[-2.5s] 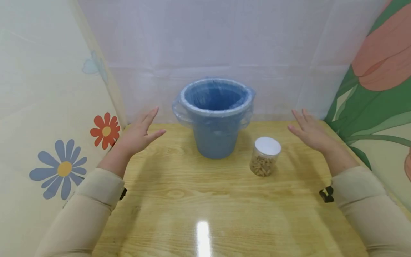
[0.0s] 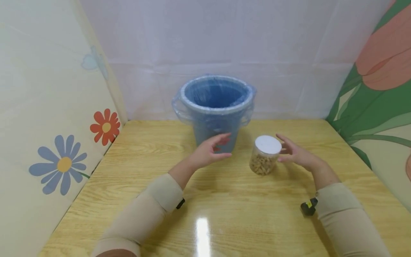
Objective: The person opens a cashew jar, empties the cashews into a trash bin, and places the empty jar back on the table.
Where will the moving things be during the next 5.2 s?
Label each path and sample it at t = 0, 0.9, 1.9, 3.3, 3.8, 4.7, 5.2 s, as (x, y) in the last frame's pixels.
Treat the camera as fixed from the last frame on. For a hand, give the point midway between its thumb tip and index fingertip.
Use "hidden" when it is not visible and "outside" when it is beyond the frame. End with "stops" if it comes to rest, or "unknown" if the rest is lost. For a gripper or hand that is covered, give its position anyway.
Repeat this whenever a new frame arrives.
clear plastic cashew jar: (263, 160) (263, 160) (263, 160) (258, 157) (253, 155) (241, 154) (237, 154)
white round jar lid: (268, 145) (268, 145) (267, 145) (262, 141) (258, 138) (243, 135) (238, 135)
left hand: (224, 144) (241, 141) (251, 149) (248, 148) (243, 146) (230, 147) (226, 147)
right hand: (270, 146) (267, 148) (262, 154) (255, 154) (251, 151) (237, 150) (232, 150)

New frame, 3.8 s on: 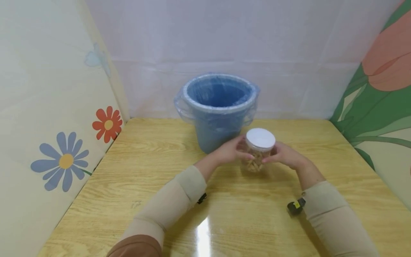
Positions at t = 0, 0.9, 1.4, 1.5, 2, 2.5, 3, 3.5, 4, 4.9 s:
clear plastic cashew jar: (256, 156) (244, 154) (240, 154) (239, 154) (237, 154) (239, 154) (240, 158) stops
white round jar lid: (261, 138) (246, 135) (241, 135) (240, 135) (239, 136) (240, 136) (240, 140) stops
left hand: (246, 146) (233, 147) (228, 147) (228, 147) (225, 148) (224, 143) (228, 139) (232, 141) stops
right hand: (253, 151) (240, 150) (234, 150) (234, 150) (233, 150) (234, 149) (235, 152) stops

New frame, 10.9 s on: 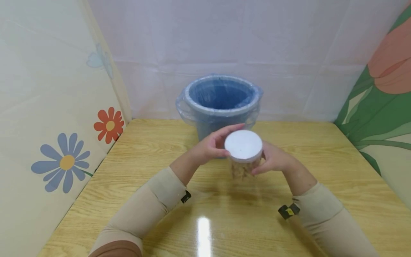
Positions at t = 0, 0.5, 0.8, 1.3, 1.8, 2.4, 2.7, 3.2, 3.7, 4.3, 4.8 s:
clear plastic cashew jar: (243, 164) (244, 164) (244, 160) (243, 156) (243, 156) (243, 156) (245, 160) (243, 164) (242, 163) (242, 155) (243, 159)
white round jar lid: (243, 145) (244, 144) (244, 140) (244, 137) (243, 136) (245, 136) (247, 139) (242, 144) (241, 143) (242, 134) (243, 139)
right hand: (240, 156) (239, 155) (239, 151) (237, 147) (237, 147) (239, 148) (241, 151) (238, 155) (237, 155) (236, 146) (238, 150)

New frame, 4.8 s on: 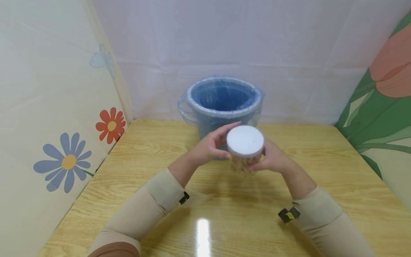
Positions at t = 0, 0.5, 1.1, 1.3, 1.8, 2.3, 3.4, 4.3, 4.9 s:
white round jar lid: (245, 141) (244, 146) (242, 144) (243, 140) (246, 140) (245, 146) (242, 138) (240, 134) (243, 133)

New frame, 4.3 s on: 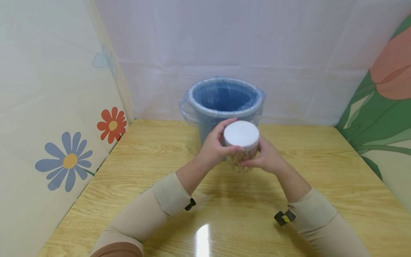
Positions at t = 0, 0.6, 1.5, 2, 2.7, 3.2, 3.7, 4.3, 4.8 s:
clear plastic cashew jar: (242, 154) (244, 154) (245, 166) (244, 165) (242, 160) (242, 155) (242, 152) stops
white round jar lid: (241, 134) (245, 134) (245, 145) (244, 144) (242, 140) (241, 134) (241, 131) stops
right hand: (236, 147) (239, 147) (240, 158) (239, 157) (236, 152) (236, 147) (235, 143) stops

